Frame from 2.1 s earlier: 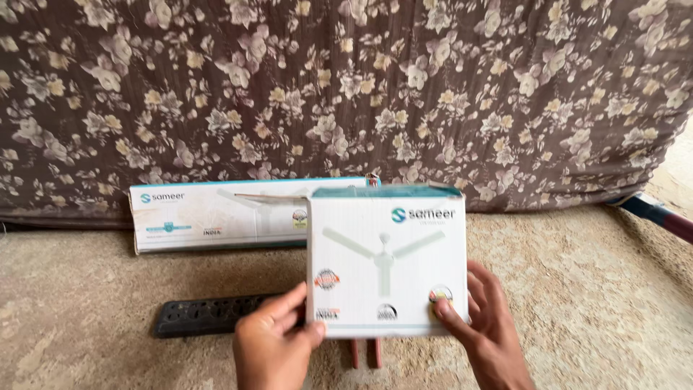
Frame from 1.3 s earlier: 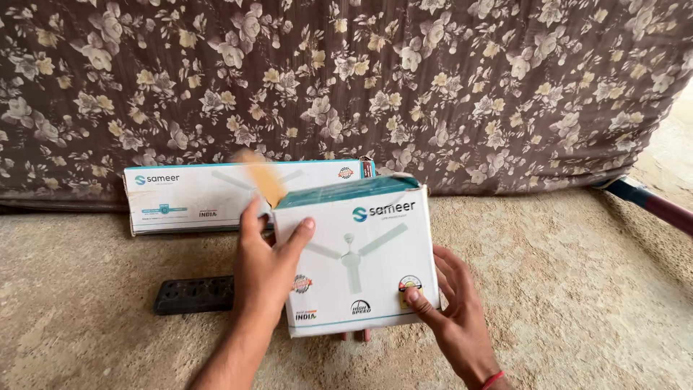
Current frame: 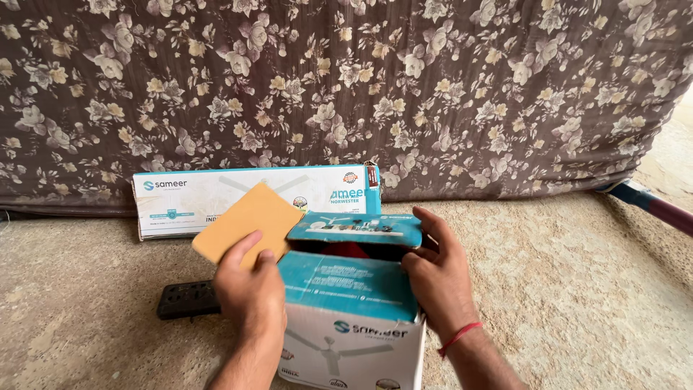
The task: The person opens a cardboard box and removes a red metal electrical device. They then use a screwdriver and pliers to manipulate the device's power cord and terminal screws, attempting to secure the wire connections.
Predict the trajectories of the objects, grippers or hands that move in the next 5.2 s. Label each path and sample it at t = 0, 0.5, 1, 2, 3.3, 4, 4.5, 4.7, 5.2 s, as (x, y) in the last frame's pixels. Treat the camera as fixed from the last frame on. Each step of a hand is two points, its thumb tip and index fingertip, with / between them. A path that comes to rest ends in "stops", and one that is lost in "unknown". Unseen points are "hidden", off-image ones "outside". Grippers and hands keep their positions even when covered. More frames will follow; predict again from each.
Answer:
square white and teal cardboard box: (346, 301) (322, 275) (295, 279) (278, 285) (278, 285) (278, 285) (278, 285) (279, 294) (315, 286)
red metal electrical device: (344, 251) (318, 234) (292, 253) (283, 281) stops
red-handled pliers: (367, 331) (367, 331) (367, 331) hidden (371, 285) (428, 274) (422, 278) stops
small black-handled screwdriver: hidden hidden hidden (401, 256) (416, 281) (441, 279) (465, 276) stops
left hand: (268, 252)/(260, 235) (225, 245)/(202, 223) (208, 261)/(197, 241) (401, 266)/(390, 232) (400, 324)/(395, 307) (448, 268)/(433, 249) (303, 237)/(295, 216) (259, 273)/(208, 233) (253, 263)/(248, 266)
right hand: (411, 260)/(418, 208) (389, 257)/(394, 201) (351, 268)/(354, 215) (418, 257)/(419, 239) (405, 298)/(408, 293) (467, 268)/(471, 264) (395, 256)/(396, 246) (367, 277)/(379, 266) (371, 292)/(378, 277)

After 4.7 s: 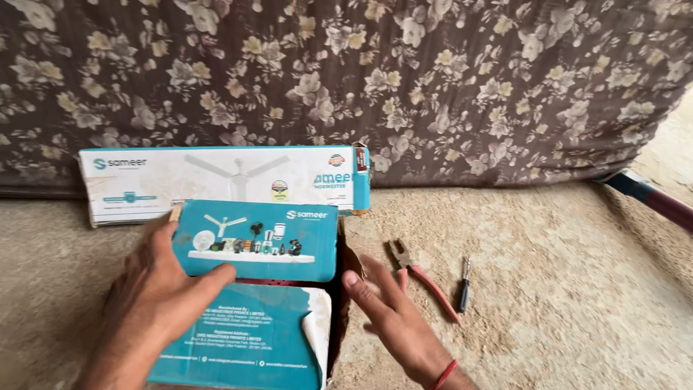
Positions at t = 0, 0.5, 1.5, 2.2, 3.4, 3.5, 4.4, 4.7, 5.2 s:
square white and teal cardboard box: (251, 292) (293, 283) (340, 289) (340, 294) (352, 275) (349, 274) (342, 294) stops
red metal electrical device: (257, 276) (257, 276) (257, 276) (257, 276) (344, 283) stops
left hand: (228, 269)/(168, 220) (221, 256)/(217, 259) (281, 253)/(269, 257) (263, 242)/(271, 253) (309, 196)/(286, 173) (307, 199)/(286, 180) (321, 255)/(312, 235) (334, 252)/(294, 238) (328, 264)/(288, 240)
right hand: (354, 276)/(367, 261) (357, 293)/(366, 272) (423, 244)/(436, 233) (429, 249)/(404, 262) (378, 295)/(383, 253) (375, 281)/(382, 233) (369, 273)/(393, 233) (362, 267)/(385, 255) (347, 276)/(356, 267)

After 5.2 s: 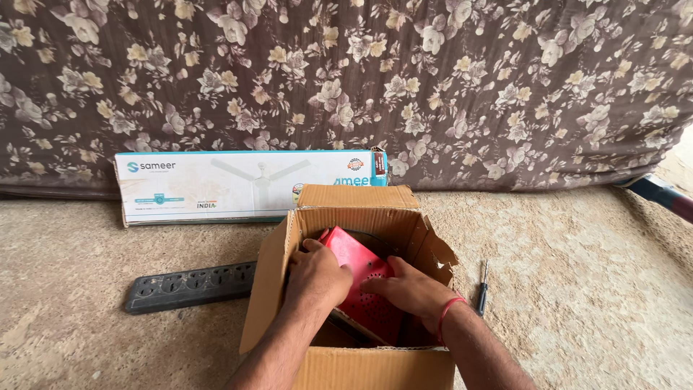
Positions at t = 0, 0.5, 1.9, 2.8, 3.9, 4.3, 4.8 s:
red metal electrical device: (357, 284) (368, 277) (362, 240) (432, 259) (429, 253) (435, 258) (462, 244)
left hand: (344, 269)/(304, 244) (362, 264)/(331, 253) (315, 222)/(316, 232) (345, 200)/(367, 234) (374, 262)/(369, 243) (374, 253)/(372, 243) (323, 260)/(282, 218)
right hand: (363, 282)/(371, 273) (361, 286)/(385, 263) (388, 243)/(451, 210) (508, 256)/(482, 266) (500, 259)/(458, 259) (507, 256)/(462, 252) (537, 244)/(485, 228)

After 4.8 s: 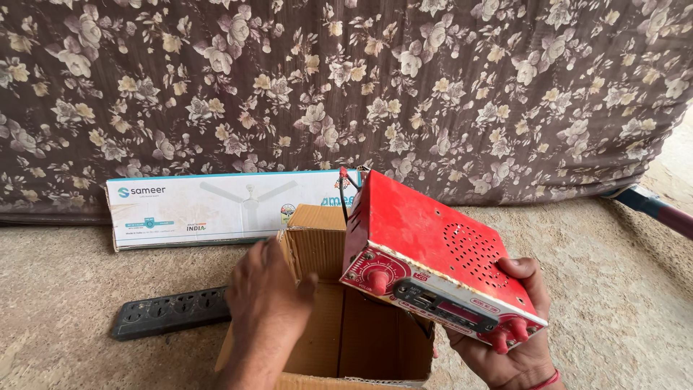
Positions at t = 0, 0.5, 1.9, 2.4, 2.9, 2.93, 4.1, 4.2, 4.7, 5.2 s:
square white and teal cardboard box: (341, 316) (338, 316) (87, 274) outside outside outside outside outside outside (6, 306)
red metal electrical device: (439, 260) (435, 260) (339, 160) (225, 191) (219, 191) (218, 192) (379, 134) (389, 139) (384, 183) (392, 205)
left hand: (309, 279)/(269, 239) (276, 287)/(268, 290) outside outside outside outside outside outside outside outside
right hand: (508, 258)/(461, 243) (501, 261)/(455, 245) (401, 168)/(363, 155) (279, 191)/(257, 180) (270, 196)/(251, 183) (270, 196)/(252, 183) (430, 155)/(399, 123) (442, 160)/(409, 127) (427, 187)/(410, 163) (439, 208)/(424, 193)

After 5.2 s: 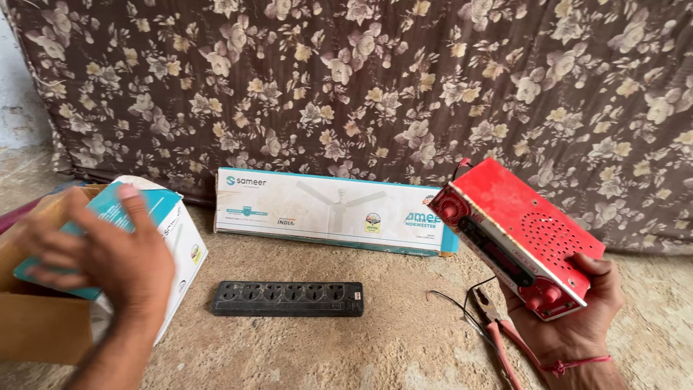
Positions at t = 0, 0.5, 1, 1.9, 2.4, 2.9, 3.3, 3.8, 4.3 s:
red metal electrical device: (514, 236) (529, 282) (514, 308) (491, 322) (470, 333) (453, 329) (442, 325) (391, 292) (404, 307)
black power strip: (287, 299) (287, 299) (288, 298) (286, 277) (264, 268) (276, 262) stops
left hand: (134, 188)/(74, 189) (364, 250)/(345, 235) (315, 329)/(326, 279) (296, 253)/(281, 256) (251, 253)/(240, 274) (394, 273)/(392, 297) (391, 296)/(386, 330) (342, 273)/(349, 309) (357, 283)/(355, 313)
right hand: (577, 249)/(553, 229) (587, 299)/(553, 282) (580, 326)/(557, 325) (540, 351)/(546, 345) (516, 341)/(511, 338) (504, 342)/(497, 335) (484, 321)/(462, 324) (541, 327)/(539, 324) (573, 264)/(589, 215)

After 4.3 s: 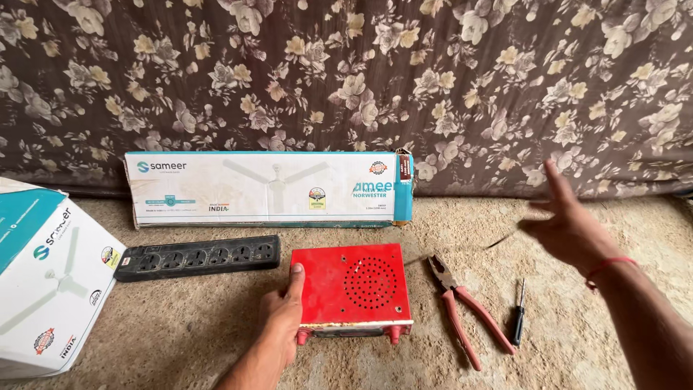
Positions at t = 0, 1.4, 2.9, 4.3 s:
red metal electrical device: (350, 289) (363, 322) (363, 324) (372, 320)
small black-handled screwdriver: (519, 316) (519, 316) (497, 263) (446, 300)
left hand: (298, 269)/(301, 301) (322, 298)/(317, 296) (327, 256)/(330, 247) (325, 345)/(309, 295)
right hand: (523, 221)/(538, 167) (453, 311)/(450, 303) (488, 282)/(487, 250) (435, 302)/(430, 311)

